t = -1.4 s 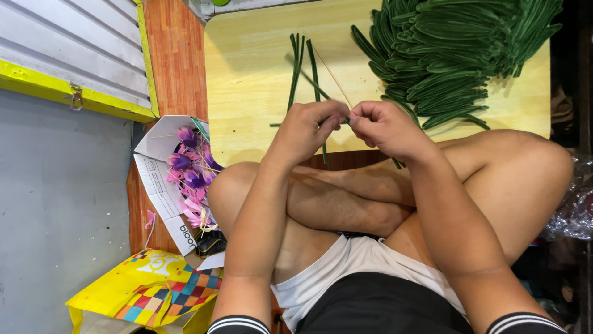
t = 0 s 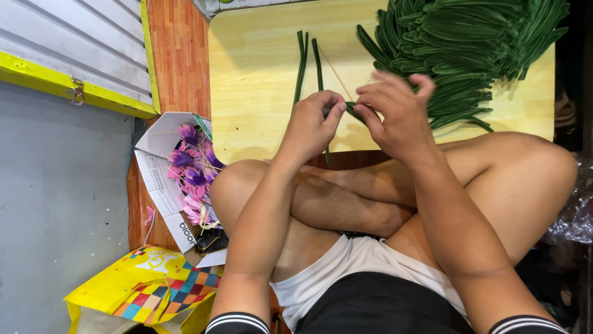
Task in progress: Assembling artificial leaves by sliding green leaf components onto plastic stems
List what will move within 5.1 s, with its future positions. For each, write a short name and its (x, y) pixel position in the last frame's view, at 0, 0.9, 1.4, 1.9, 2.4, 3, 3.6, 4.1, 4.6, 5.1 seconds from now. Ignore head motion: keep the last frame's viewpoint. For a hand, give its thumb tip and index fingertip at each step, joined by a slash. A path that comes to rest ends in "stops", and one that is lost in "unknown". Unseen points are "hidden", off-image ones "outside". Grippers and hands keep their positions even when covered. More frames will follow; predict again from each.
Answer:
green pipe-cleaner leaf: (359, 114) (362, 129) (367, 130) (360, 116) (340, 103) (348, 76) (331, 93) (336, 99) (333, 95) (333, 101)
left hand: (342, 106)/(345, 107) (340, 98)/(341, 89) (343, 107)/(346, 106) (334, 100)/(338, 97) (300, 81)/(300, 73) (363, 97)/(355, 81) (326, 81)/(323, 74) (340, 88)/(334, 79) (312, 76)/(310, 62) (303, 75)/(299, 65)
right hand: (356, 103)/(361, 107) (353, 107)/(350, 107) (355, 120)/(353, 113) (361, 116)/(356, 114) (366, 116)/(361, 119) (372, 96)/(366, 93) (355, 110)/(350, 103) (357, 108)/(355, 103) (348, 110)/(347, 122) (349, 117)/(347, 123)

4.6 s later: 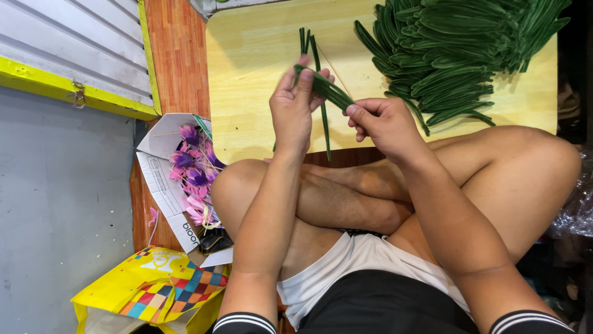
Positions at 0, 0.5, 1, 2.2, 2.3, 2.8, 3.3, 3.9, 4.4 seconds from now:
green pipe-cleaner leaf: (332, 92) (331, 98) (344, 77) (342, 80) (342, 81) (346, 76) (347, 72) (332, 78) (323, 99)
left hand: (309, 73)/(308, 59) (301, 72)/(297, 62) (367, 110)/(372, 86) (359, 112)/(363, 92) (362, 111)/(362, 94) (355, 100)/(351, 90) (354, 99)/(348, 87) (349, 90)/(337, 81) (291, 74)/(306, 71)
right hand: (347, 107)/(347, 119) (349, 114)/(346, 120) (367, 100)/(361, 109) (362, 103)/(358, 103) (360, 105)/(358, 104) (363, 107)/(360, 107) (358, 101)/(356, 102) (353, 106)/(348, 104) (349, 114)/(345, 124)

